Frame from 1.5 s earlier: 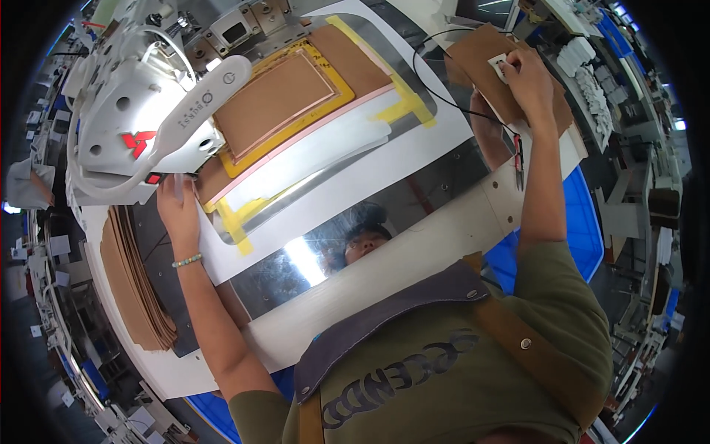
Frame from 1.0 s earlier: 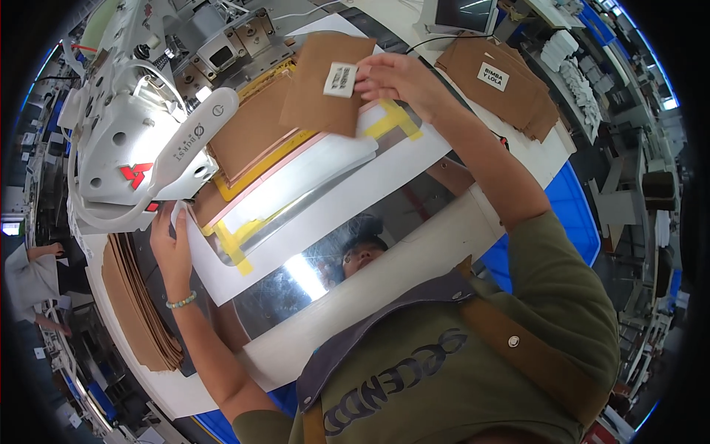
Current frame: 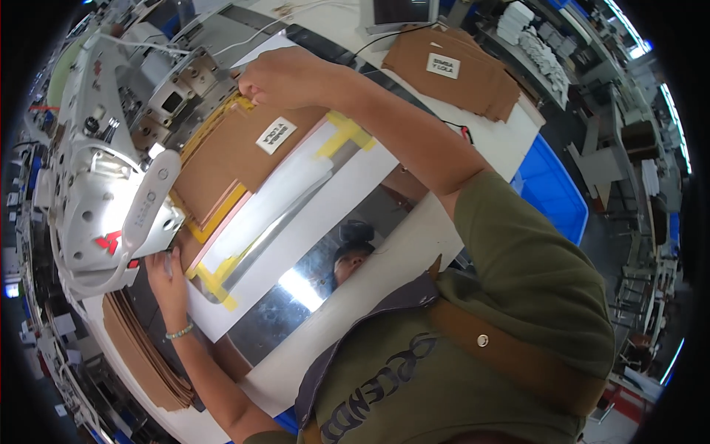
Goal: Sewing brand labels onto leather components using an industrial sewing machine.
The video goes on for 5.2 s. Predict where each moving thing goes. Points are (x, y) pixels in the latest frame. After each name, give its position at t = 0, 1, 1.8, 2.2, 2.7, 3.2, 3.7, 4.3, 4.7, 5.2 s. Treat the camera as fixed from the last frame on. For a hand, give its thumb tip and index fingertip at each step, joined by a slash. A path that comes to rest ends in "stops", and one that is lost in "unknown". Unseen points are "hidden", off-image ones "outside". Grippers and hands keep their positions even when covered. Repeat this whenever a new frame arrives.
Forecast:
stack of brown labeled pocket pieces: (451, 73) (459, 71) (444, 74) (447, 75) (440, 77) (438, 77) (462, 83) (452, 91) (438, 82) (416, 69)
left hand: (175, 251)/(167, 243) (173, 254)/(164, 248) (174, 253)/(166, 252) (174, 252)/(165, 248) (175, 253)/(166, 250) (175, 253)/(168, 259) (175, 253)/(169, 254) (175, 253)/(168, 253) (173, 253)/(166, 248) (176, 253)/(169, 253)
right hand: (257, 101)/(258, 93) (454, 82)/(454, 67) (454, 83)/(473, 50) (455, 77)/(500, 78) (462, 59)/(440, 32) (454, 71)/(412, 56) (501, 55)/(476, 26) (493, 126)/(492, 75) (466, 112)/(469, 64) (465, 91)/(453, 46)

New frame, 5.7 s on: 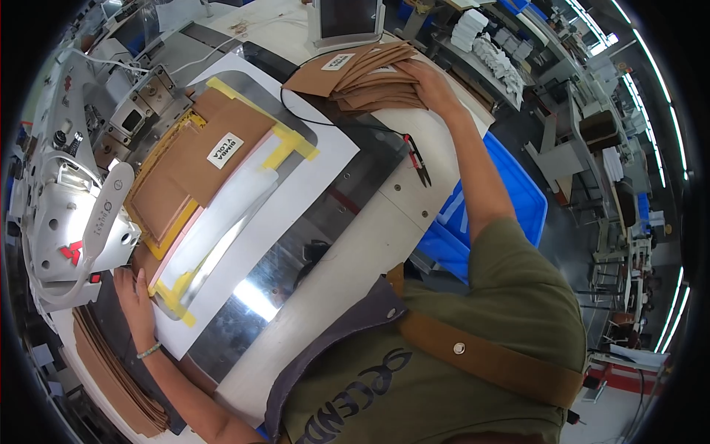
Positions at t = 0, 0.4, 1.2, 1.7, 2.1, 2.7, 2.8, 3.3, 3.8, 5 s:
small brown pocket piece with white brand label: (215, 145) (215, 145) (215, 145) (215, 145) (215, 145) (218, 153) (217, 154) (166, 181) (165, 194) (164, 194)
left hand: (140, 272)/(134, 272) (141, 275)/(130, 268) (142, 275)/(132, 269) (139, 273)/(129, 266) (142, 271)/(130, 262) (139, 283)/(127, 264) (139, 284)/(127, 265) (135, 263)/(128, 251) (143, 241)/(138, 228) (141, 221)/(138, 205)
right hand: (417, 81)/(394, 62) (409, 77)/(403, 56) (381, 85)/(380, 57) (431, 50)/(440, 44) (391, 61)/(403, 41) (224, 144)/(227, 139) (225, 144)/(229, 138) (169, 165)/(161, 172) (174, 175)/(162, 185) (167, 176)/(163, 182)

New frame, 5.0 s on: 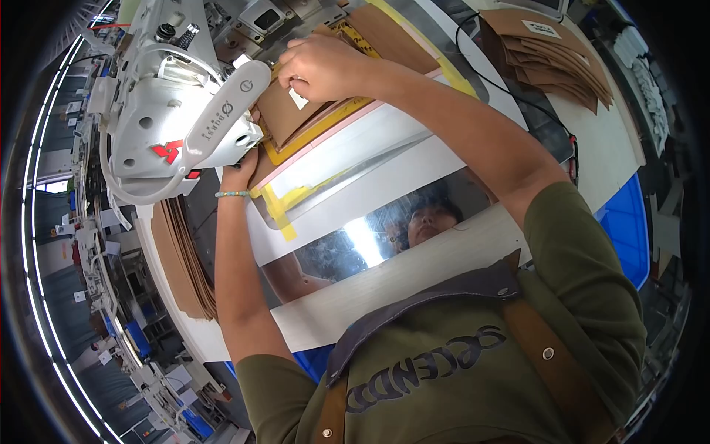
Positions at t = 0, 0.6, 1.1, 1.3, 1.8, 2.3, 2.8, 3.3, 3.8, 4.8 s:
small brown pocket piece with white brand label: (291, 101) (286, 103) (290, 103) (290, 104) (291, 105) (296, 98) (310, 81) (297, 99) (297, 103) (310, 82)
left hand: (256, 123)/(256, 107) (257, 124)/(262, 108) (260, 126)/(257, 102) (260, 128)/(259, 104) (261, 127)/(257, 106) (260, 127)/(261, 110) (271, 141)/(254, 110) (277, 139)/(266, 107) (277, 137)/(267, 108) (243, 148)/(252, 125)
right hand: (298, 85)/(292, 89) (293, 84)/(289, 92) (297, 88)/(293, 92) (298, 89)/(293, 93) (295, 91)/(290, 95) (293, 114)/(278, 122) (296, 127)/(278, 143) (304, 95)/(303, 90) (295, 95)/(293, 95) (295, 130)/(282, 141)

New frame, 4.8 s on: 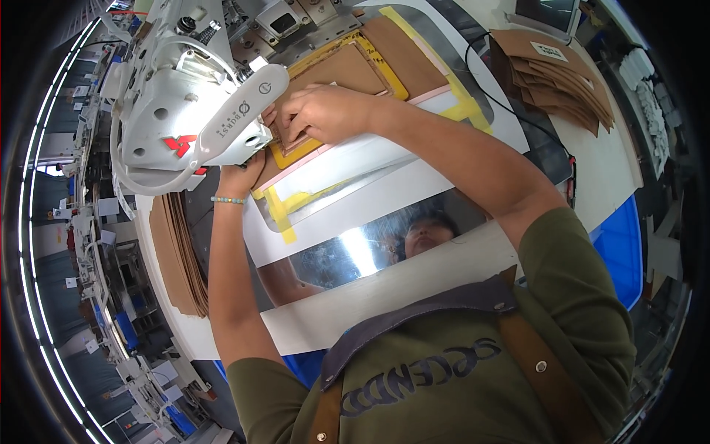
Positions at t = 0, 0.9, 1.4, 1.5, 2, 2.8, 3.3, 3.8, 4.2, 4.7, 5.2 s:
small brown pocket piece with white brand label: (326, 88) (326, 89) (320, 84) (326, 82) (329, 117) (342, 146) (348, 142) stops
left hand: (254, 145)/(265, 123) (262, 137)/(266, 109) (268, 142)/(263, 121) (271, 139)/(266, 118) (262, 141)/(264, 128) (272, 199)/(275, 183) (321, 180)/(325, 146) (334, 169)/(333, 138) (372, 146)/(368, 113) (381, 144)/(374, 109) (390, 141)/(382, 104)
right hand: (308, 132)/(295, 142) (312, 126)/(297, 137) (306, 129)/(294, 138) (312, 128)/(300, 135) (308, 121)/(295, 125) (330, 138)/(314, 137) (407, 112)/(380, 99) (394, 98)/(382, 88) (377, 88)/(385, 85) (379, 85)/(396, 83) (403, 106)/(385, 98)

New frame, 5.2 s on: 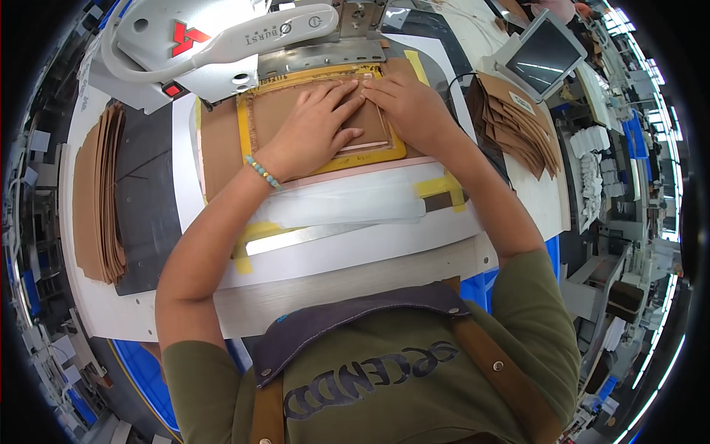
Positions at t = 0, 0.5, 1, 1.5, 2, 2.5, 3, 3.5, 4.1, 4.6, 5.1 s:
small brown pocket piece with white brand label: (318, 119) (313, 123) (318, 119) (312, 117) (278, 125) (242, 145) (208, 155) (187, 160) (185, 160) (177, 160) (189, 133)
left hand: (358, 132)/(362, 96) (346, 135)/(352, 100) (300, 150)/(304, 114) (300, 149)/(298, 114) (305, 148)/(299, 114) (298, 149)/(293, 115) (277, 144)/(274, 114) (236, 158)/(239, 128) (243, 190)/(256, 159) (243, 182)/(258, 158) (242, 157)/(256, 136)
right hand: (381, 105)/(367, 92) (379, 112)/(364, 91) (384, 109)/(368, 92) (379, 112)/(360, 93) (354, 111)/(339, 99) (324, 118)/(309, 104) (295, 122)/(277, 107) (338, 123)/(314, 112) (286, 135)/(262, 124) (312, 137)/(286, 131) (341, 113)/(323, 108)

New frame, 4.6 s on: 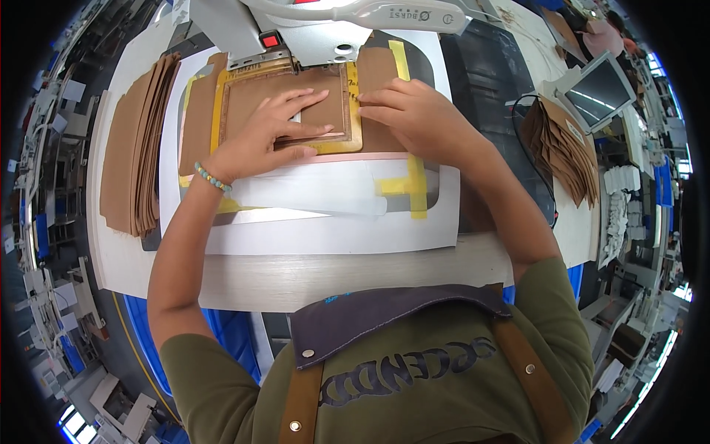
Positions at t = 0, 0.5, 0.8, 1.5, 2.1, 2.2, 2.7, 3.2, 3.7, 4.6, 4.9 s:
small brown pocket piece with white brand label: (284, 108) (295, 85) (298, 71) (314, 62) (314, 62) (314, 62) (314, 62) (314, 62) (249, 85) (192, 330) (192, 330)
large brown leather panel: (291, 111) (291, 111) (291, 111) (291, 111) (291, 111) (291, 111) (291, 111) (406, 66) (235, 92) (189, 324) (189, 324)
left hand: (311, 154)/(330, 133) (313, 129)/(330, 111) (314, 110)/(326, 96) (241, 81)/(246, 69) (194, 106)/(189, 91) (197, 106)/(197, 91) (269, 91)/(266, 79) (289, 78)/(279, 77) (139, 133)/(134, 153) (194, 368)/(184, 372) (189, 319)/(172, 320)
right hand: (389, 124)/(365, 113) (420, 107)/(404, 99) (420, 104)/(406, 95) (414, 111)/(398, 99) (427, 142)/(406, 133) (405, 160)/(385, 151) (400, 161)/(389, 126) (415, 150)/(399, 134) (378, 147)/(372, 125) (387, 127)/(393, 121) (388, 129)/(392, 125)

